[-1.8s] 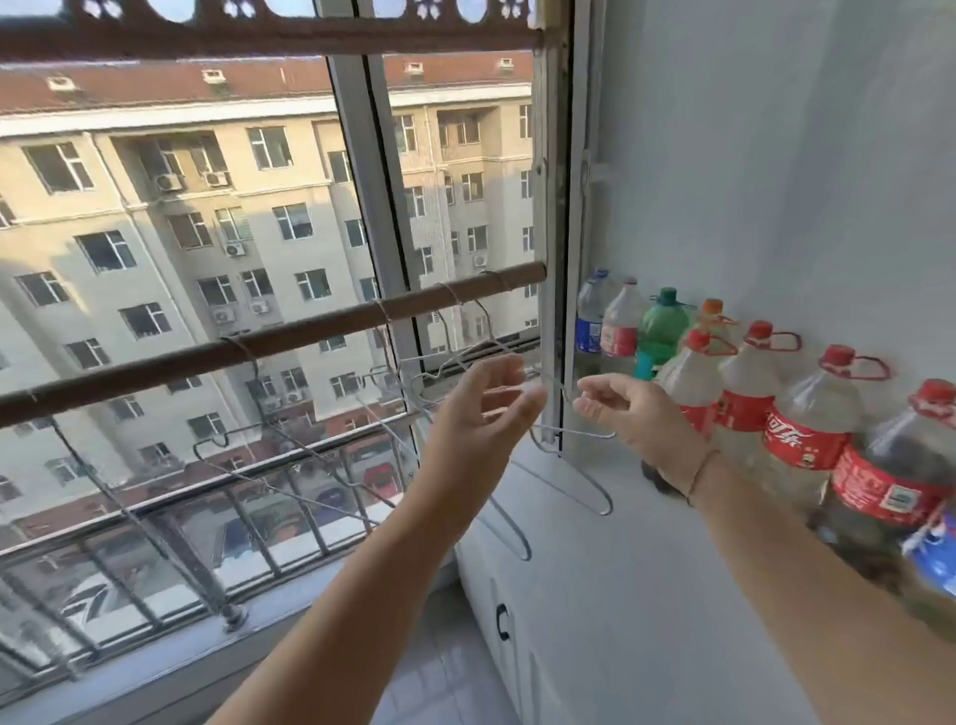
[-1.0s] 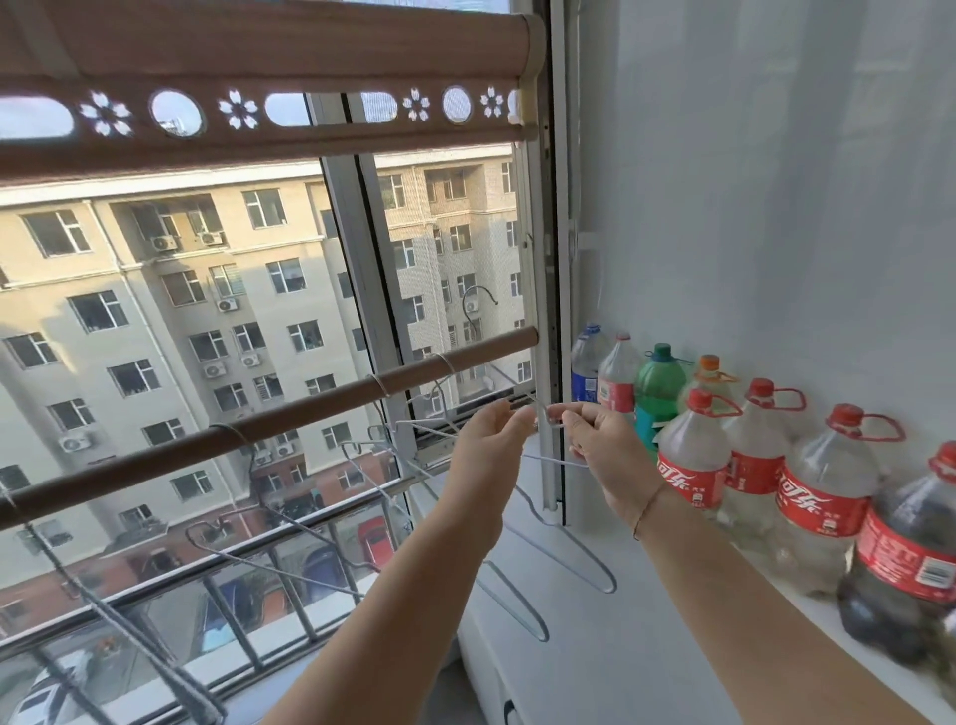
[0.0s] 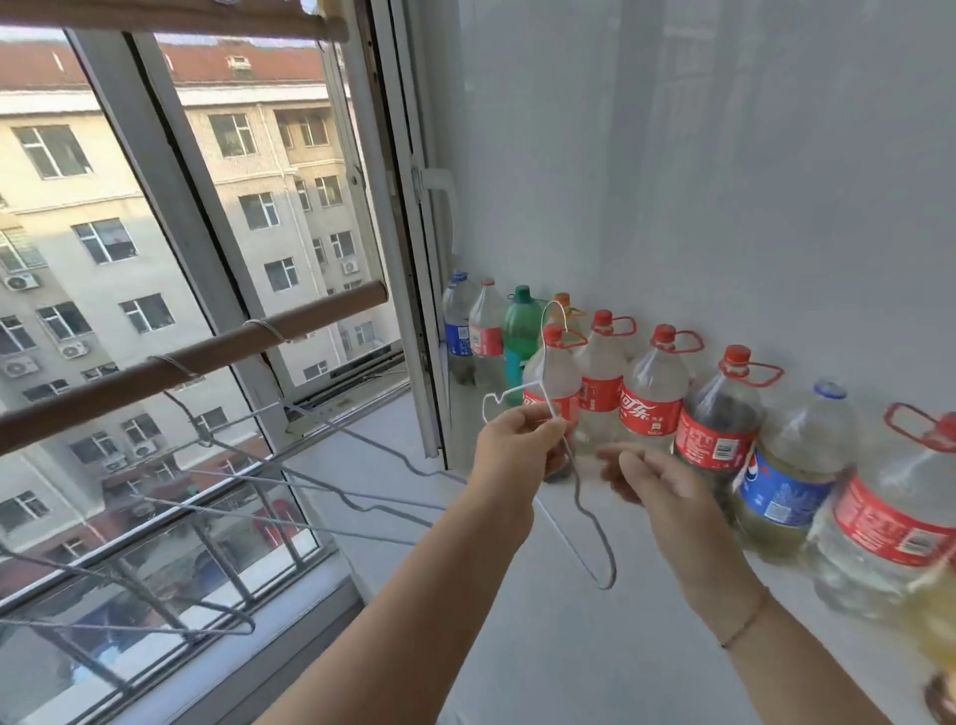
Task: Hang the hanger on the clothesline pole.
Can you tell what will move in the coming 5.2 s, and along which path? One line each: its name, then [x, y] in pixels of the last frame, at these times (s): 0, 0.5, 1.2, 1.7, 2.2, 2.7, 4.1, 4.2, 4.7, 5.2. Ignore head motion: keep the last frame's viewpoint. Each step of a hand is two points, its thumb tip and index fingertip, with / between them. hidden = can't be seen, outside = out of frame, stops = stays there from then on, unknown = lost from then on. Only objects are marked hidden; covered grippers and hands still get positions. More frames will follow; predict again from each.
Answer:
white wire hanger: [550, 456] [612, 455] [534, 413] [430, 382] [391, 386] [377, 398] stops
gray wire hanger: [321, 445] [321, 445] [321, 445] [321, 445] [321, 445] [306, 438] [429, 595] [440, 621] [476, 625] [447, 546]
left hand: [562, 423]/[572, 416] [591, 451]/[612, 444] [558, 375]/[565, 380] [453, 341]/[464, 345] [391, 365]/[400, 363] [325, 404]/[318, 400] [436, 558]/[440, 547] [446, 586]/[458, 570] [423, 608]/[448, 608] [447, 508]/[443, 512]
right hand: [618, 452]/[593, 452] [661, 421]/[650, 425] [562, 383]/[555, 389] [502, 369]/[495, 372] [453, 376]/[451, 386] [390, 471]/[393, 455] [471, 542]/[454, 551] [479, 541]/[461, 533] [511, 574]/[528, 593] [519, 556]/[493, 559]

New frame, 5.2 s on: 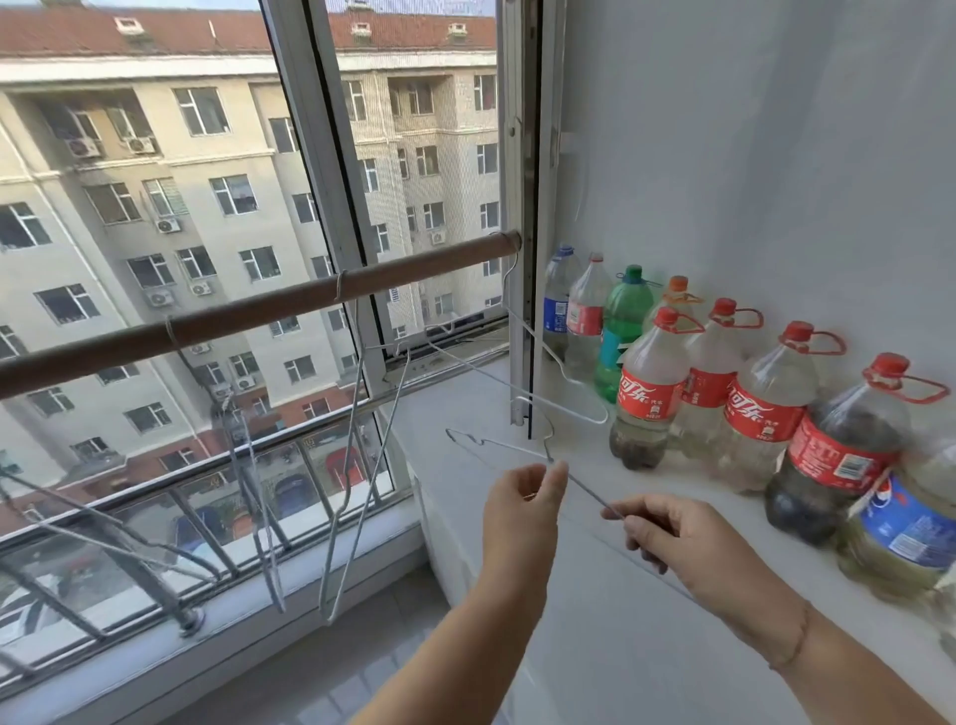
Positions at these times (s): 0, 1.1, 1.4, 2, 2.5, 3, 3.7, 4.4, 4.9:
gray wire hanger: [560, 493] [481, 397] [478, 400] [460, 381] stops
gray wire hanger: [370, 441] [370, 441] [370, 441] [363, 414] [339, 396] [395, 574] [431, 602] [446, 510] [395, 435]
left hand: [560, 461]/[551, 465] [465, 349]/[478, 343] [466, 349]/[468, 353] [399, 377]/[411, 381] [352, 347]/[364, 341] [405, 507]/[424, 496] [406, 586]/[427, 586] [423, 454]/[429, 445] [357, 373]/[370, 372]
right hand: [624, 519]/[600, 516] [499, 387]/[471, 377] [505, 385]/[492, 361] [425, 419]/[425, 378] [404, 392]/[401, 411] [447, 483]/[433, 459] [493, 580]/[487, 586] [446, 487]/[421, 495] [379, 402]/[354, 417]

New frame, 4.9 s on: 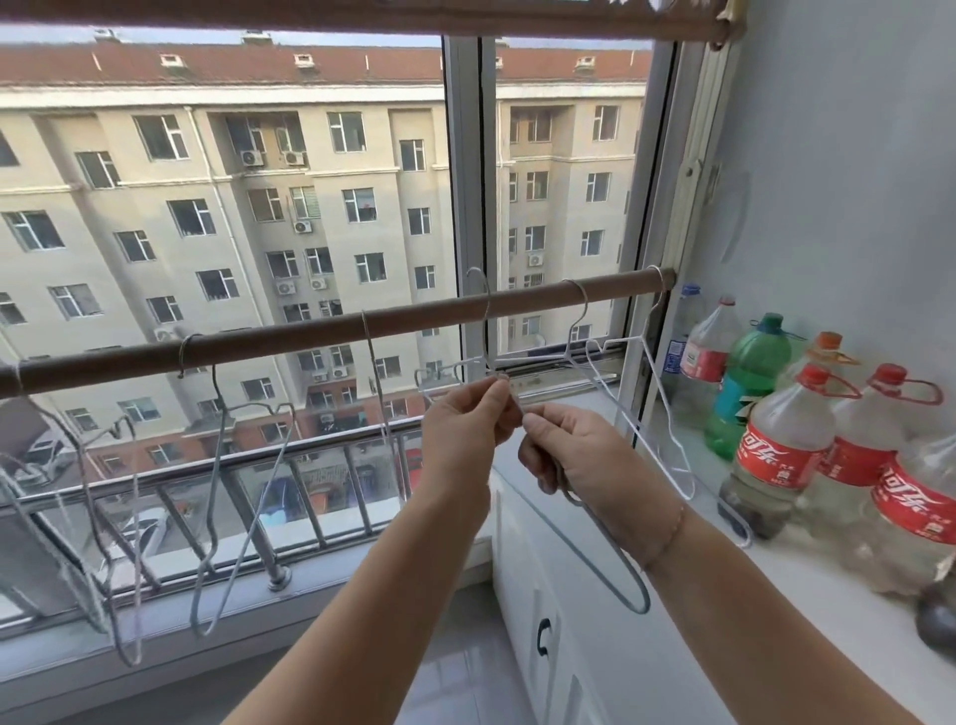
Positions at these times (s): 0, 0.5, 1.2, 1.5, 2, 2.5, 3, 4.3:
gray wire hanger: [530, 448] [500, 427] stops
gray wire hanger: [239, 486] [239, 486] [239, 486] [235, 502] [259, 477] [271, 560] [280, 642] [239, 467]
left hand: [506, 385]/[517, 385] [495, 406]/[491, 398] [177, 467]/[179, 456] [193, 477]/[208, 476] [244, 444]/[252, 437] [236, 595]/[248, 588] [227, 597]/[231, 592] [244, 432]/[247, 430]
right hand: [526, 415]/[502, 425] [528, 423]/[510, 418] [220, 522]/[235, 496] [178, 542]/[169, 540] [206, 476]/[209, 511] [301, 553]/[294, 535] [336, 617]/[315, 650] [237, 457]/[213, 469]

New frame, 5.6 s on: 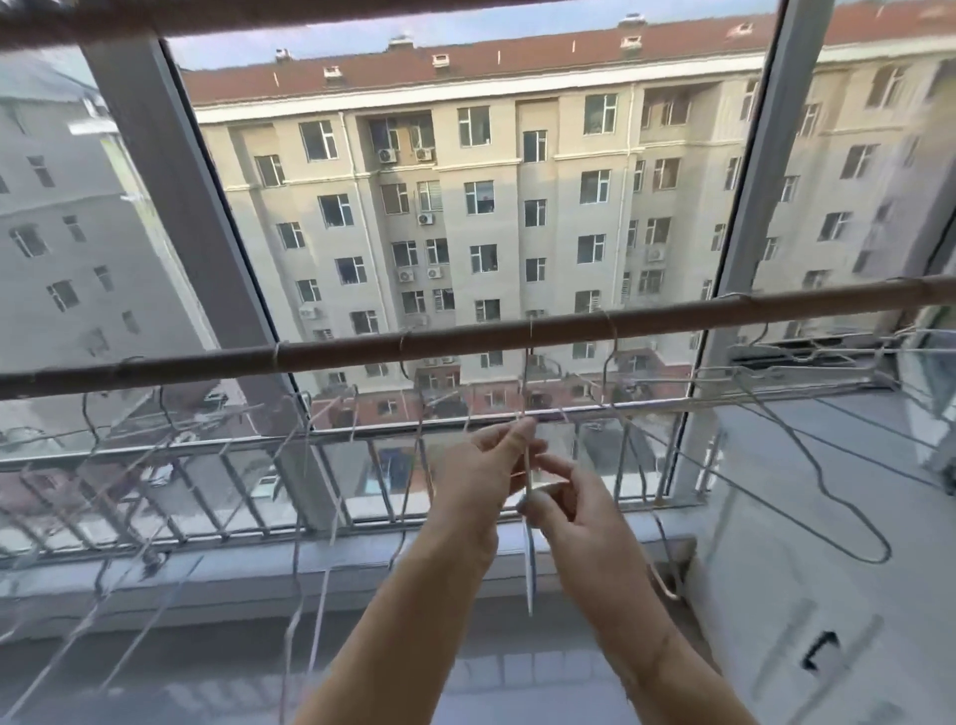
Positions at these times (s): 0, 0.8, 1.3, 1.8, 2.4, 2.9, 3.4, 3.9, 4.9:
gray wire hanger: [529, 478] [514, 438] [527, 592] [585, 579] [560, 483] [530, 482] [186, 499] stops
white wire hanger: [172, 516] [172, 516] [172, 516] [172, 516] [172, 516] [172, 516] [172, 516] [172, 516] [295, 540]
left hand: [533, 422]/[541, 432] [511, 446]/[518, 435] [496, 548]/[514, 551] [564, 541]/[578, 554] [559, 420]/[573, 425] [536, 443]/[535, 433] [281, 467]/[295, 450] [88, 474]/[116, 449] [211, 491]/[224, 473]
right hand: [525, 489]/[523, 454] [531, 448]/[529, 433] [558, 569]/[551, 577] [581, 554]/[559, 551] [564, 443]/[536, 435] [551, 465]/[531, 451] [384, 530]/[374, 483] [110, 546]/[123, 503] [197, 525]/[197, 517]

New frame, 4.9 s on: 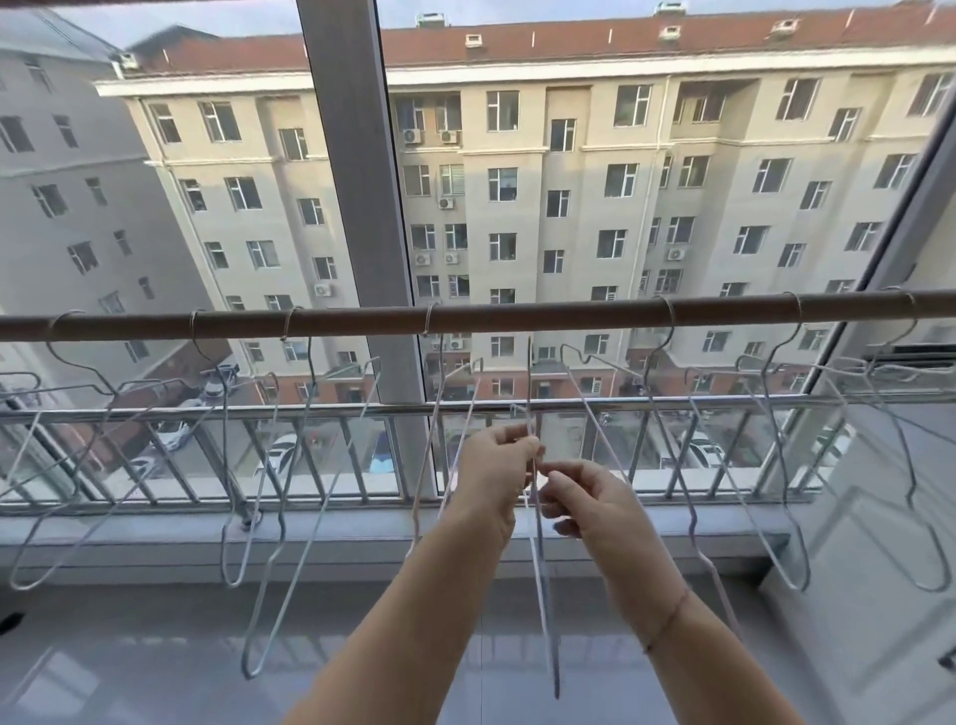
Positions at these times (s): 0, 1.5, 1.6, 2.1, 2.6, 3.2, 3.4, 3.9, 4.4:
white wire hanger: [535, 501] [603, 551] [602, 550] [596, 520] [566, 476] [541, 466] stops
white wire hanger: [441, 441] [441, 441] [441, 441] [441, 441] [441, 441] [441, 441] [441, 441] [404, 483] [366, 457]
left hand: [535, 444]/[541, 427] [598, 484]/[599, 480] [598, 481]/[601, 479] [589, 455]/[595, 448] [557, 395]/[564, 391] [516, 379]/[510, 363] [432, 380]/[432, 366] [420, 424]/[435, 436] [429, 392]/[435, 392]
right hand: [547, 474]/[534, 467] [603, 518]/[579, 508] [602, 512]/[578, 503] [595, 493]/[572, 473] [560, 422]/[536, 414] [576, 429]/[578, 394] [514, 447]/[515, 400] [379, 510]/[397, 488] [400, 451]/[389, 444]

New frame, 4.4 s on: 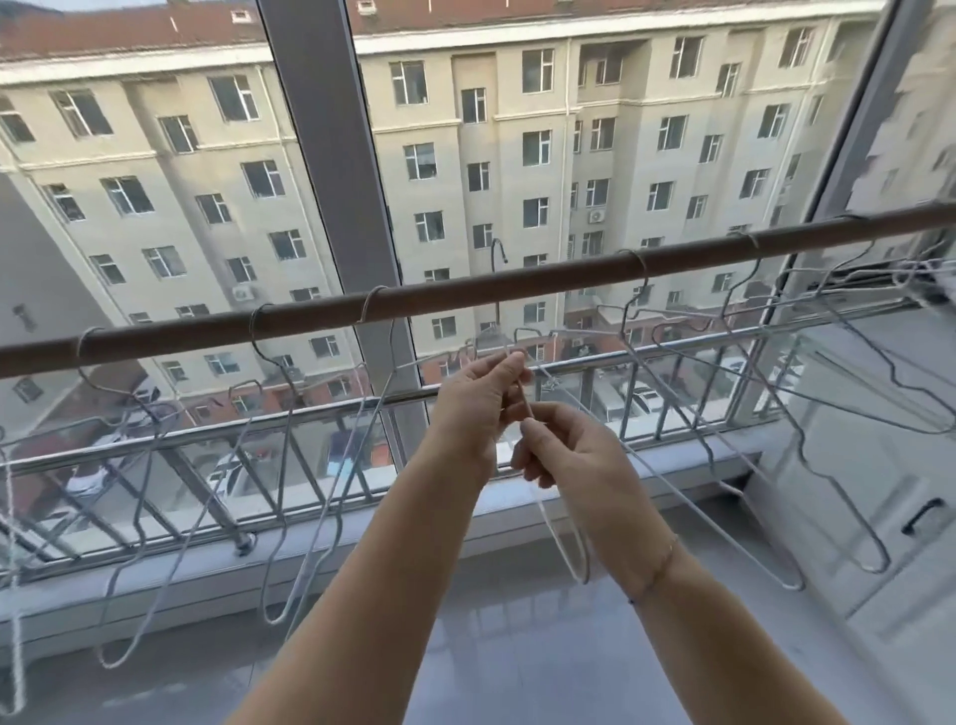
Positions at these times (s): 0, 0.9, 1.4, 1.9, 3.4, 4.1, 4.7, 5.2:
white wire hanger: [526, 426] [518, 511] [544, 565] [593, 547] [518, 430] stops
pale green wire hanger: [344, 478] [344, 478] [344, 478] [344, 478] [344, 478] [369, 441] [408, 472] [403, 610]
left hand: [523, 359]/[533, 357] [492, 514]/[517, 516] [484, 513]/[490, 509] [573, 482]/[585, 485] [400, 397]/[407, 373] [370, 403]/[388, 408] [415, 414]/[419, 405] [421, 572]/[439, 554]
right hand: [524, 420]/[506, 416] [557, 494]/[546, 464] [593, 544]/[579, 559] [589, 531]/[562, 524] [560, 434]/[536, 408] [358, 493]/[332, 485] [366, 490]/[356, 488] [455, 537]/[453, 498]

